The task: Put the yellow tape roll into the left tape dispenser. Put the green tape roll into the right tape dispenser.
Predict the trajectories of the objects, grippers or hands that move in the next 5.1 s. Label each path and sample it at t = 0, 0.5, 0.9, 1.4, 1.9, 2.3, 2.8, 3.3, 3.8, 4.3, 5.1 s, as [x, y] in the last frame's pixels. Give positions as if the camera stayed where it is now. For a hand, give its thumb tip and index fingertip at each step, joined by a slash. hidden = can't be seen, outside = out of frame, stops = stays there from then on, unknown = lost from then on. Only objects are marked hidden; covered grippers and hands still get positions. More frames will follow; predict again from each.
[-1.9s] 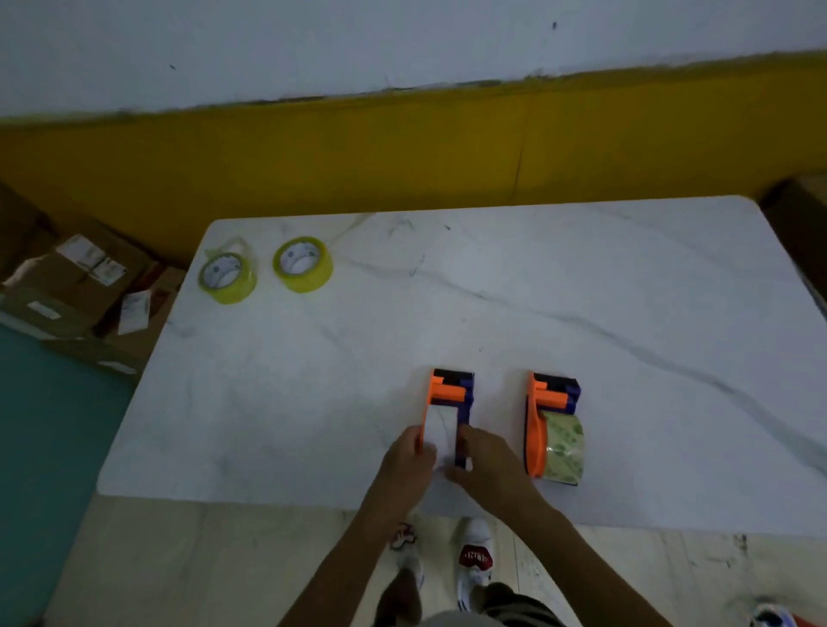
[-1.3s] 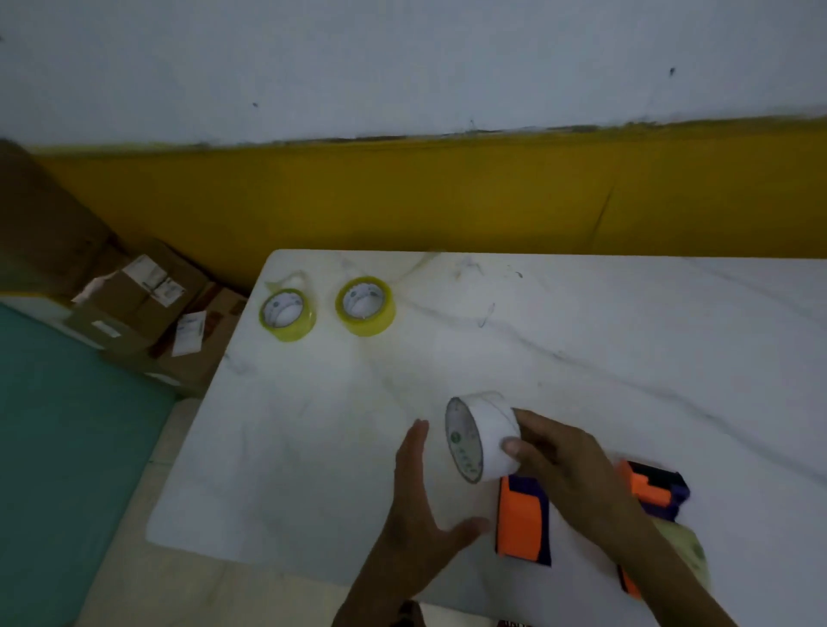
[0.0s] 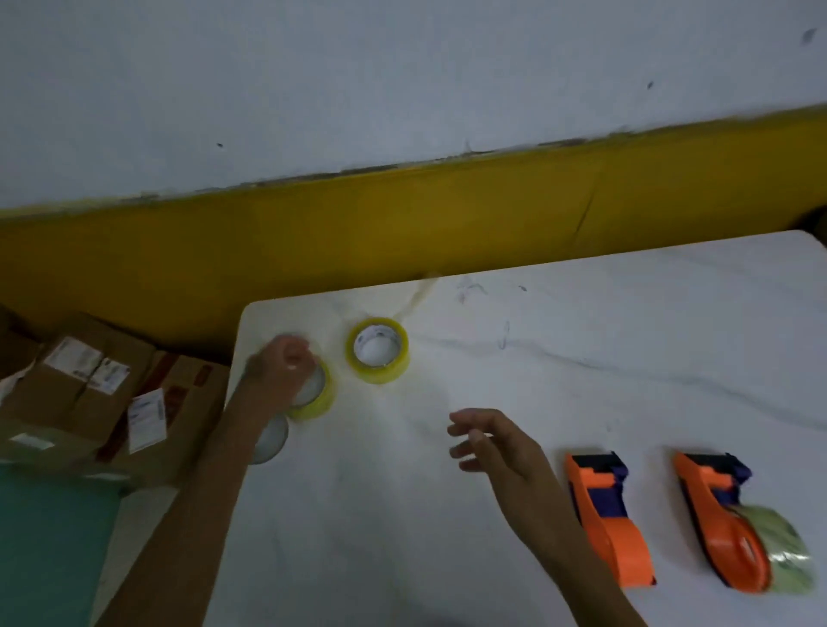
yellow tape roll: [310, 388] [428, 369] [665, 469] [631, 542] [624, 548] [668, 590] [625, 542] [582, 525] [622, 524] stops
green patterned tape roll: [775, 549] [775, 549] [775, 549] [775, 549] [775, 549] [775, 549] [775, 549] [775, 549] [775, 549] outside [562, 441]
orange and blue tape dispenser: [609, 517] [609, 517] [609, 517] [630, 526] [624, 523] [676, 553] [614, 515] [579, 497] [604, 498] [594, 494] [594, 494]
orange and blue tape dispenser: [726, 520] [726, 520] [726, 520] [726, 520] [726, 520] [726, 520] [726, 520] [726, 520] [726, 520] [717, 522] [712, 507]
left hand: [313, 357]/[311, 351] [462, 407]/[444, 372] [665, 552]/[622, 520] [657, 577]/[688, 583] [695, 574]/[671, 548] outside/[709, 563] [686, 552]/[692, 537] [613, 537]/[611, 535] [727, 549]/[686, 505] [797, 541]/[789, 560] [593, 469]/[531, 419]
right hand: [476, 433]/[455, 425] [608, 462]/[587, 421] [747, 498]/[725, 466] [694, 562]/[672, 543] [710, 508]/[670, 440] [629, 427]/[616, 421] [646, 525]/[633, 522] [639, 536]/[625, 542] [796, 536]/[808, 477] outside [607, 442]/[590, 430]

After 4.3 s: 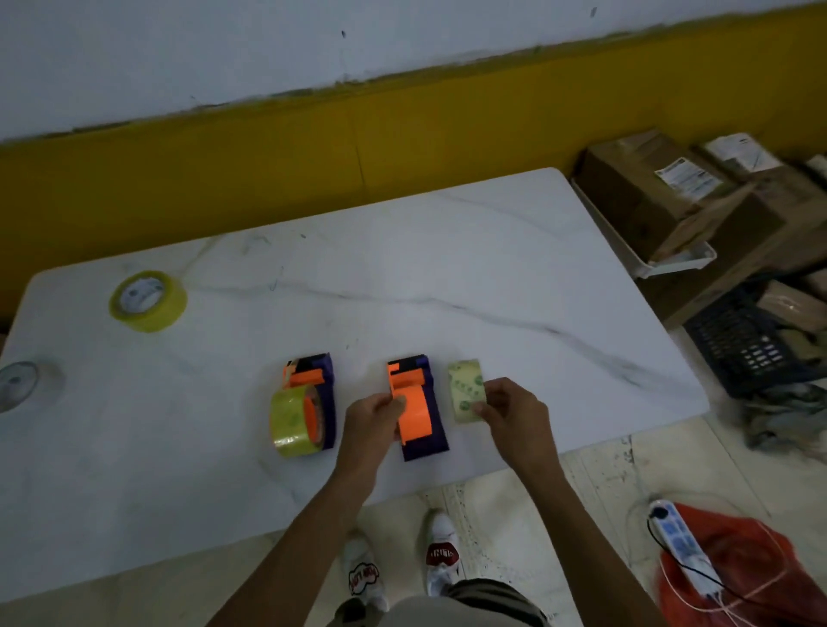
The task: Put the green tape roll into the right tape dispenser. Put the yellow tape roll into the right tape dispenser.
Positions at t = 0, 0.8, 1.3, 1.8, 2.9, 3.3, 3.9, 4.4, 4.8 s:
yellow tape roll: [147, 300] [147, 300] [147, 300] [127, 302] [408, 285] [475, 312] [469, 394] [435, 407] [433, 413]
green patterned tape roll: [467, 390] [180, 335] [49, 312] [43, 305] [70, 313] stops
orange and blue tape dispenser: [416, 407] [432, 400] [432, 400] [432, 400] [432, 400] [432, 400] [419, 401] [425, 401] [435, 404]
left hand: [407, 399]/[410, 416] [198, 351]/[171, 322] [58, 324]/[36, 303] [67, 299]/[45, 286] [377, 264]/[402, 264] [459, 309]/[467, 305] [416, 424]/[420, 431] [423, 400]/[433, 398] [464, 420]/[442, 413]
right hand: [476, 404]/[478, 395] [204, 328]/[198, 320] [66, 315]/[60, 306] [122, 306]/[127, 301] [473, 325]/[451, 326] [527, 291]/[478, 326] [465, 341]/[463, 338] [425, 347]/[425, 343] [414, 298]/[408, 307]

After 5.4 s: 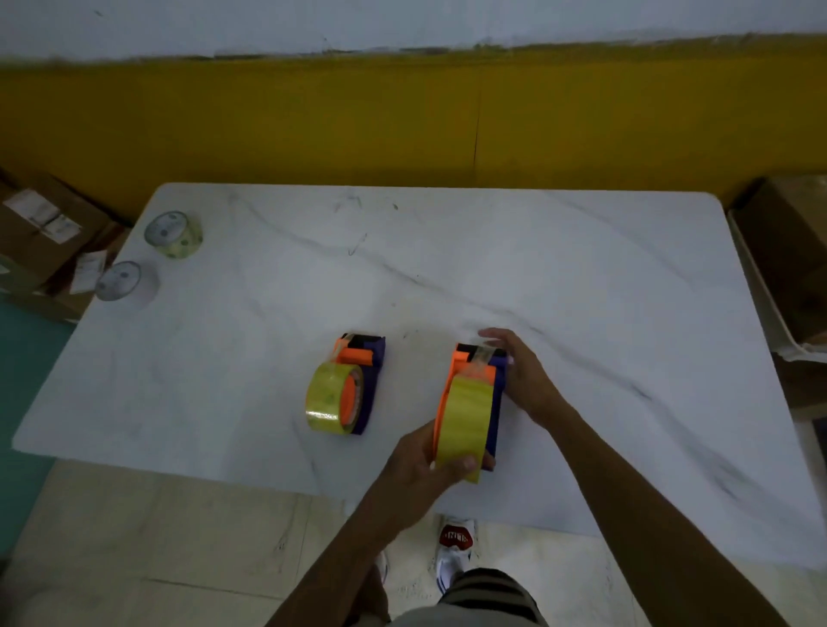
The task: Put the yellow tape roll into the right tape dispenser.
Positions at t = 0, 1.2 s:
yellow tape roll: [464, 425] [445, 418]
orange and blue tape dispenser: [473, 403] [455, 399]
left hand: [469, 457]/[478, 441] [461, 431]/[450, 434]
right hand: [484, 359]/[482, 345] [470, 433]/[484, 470]

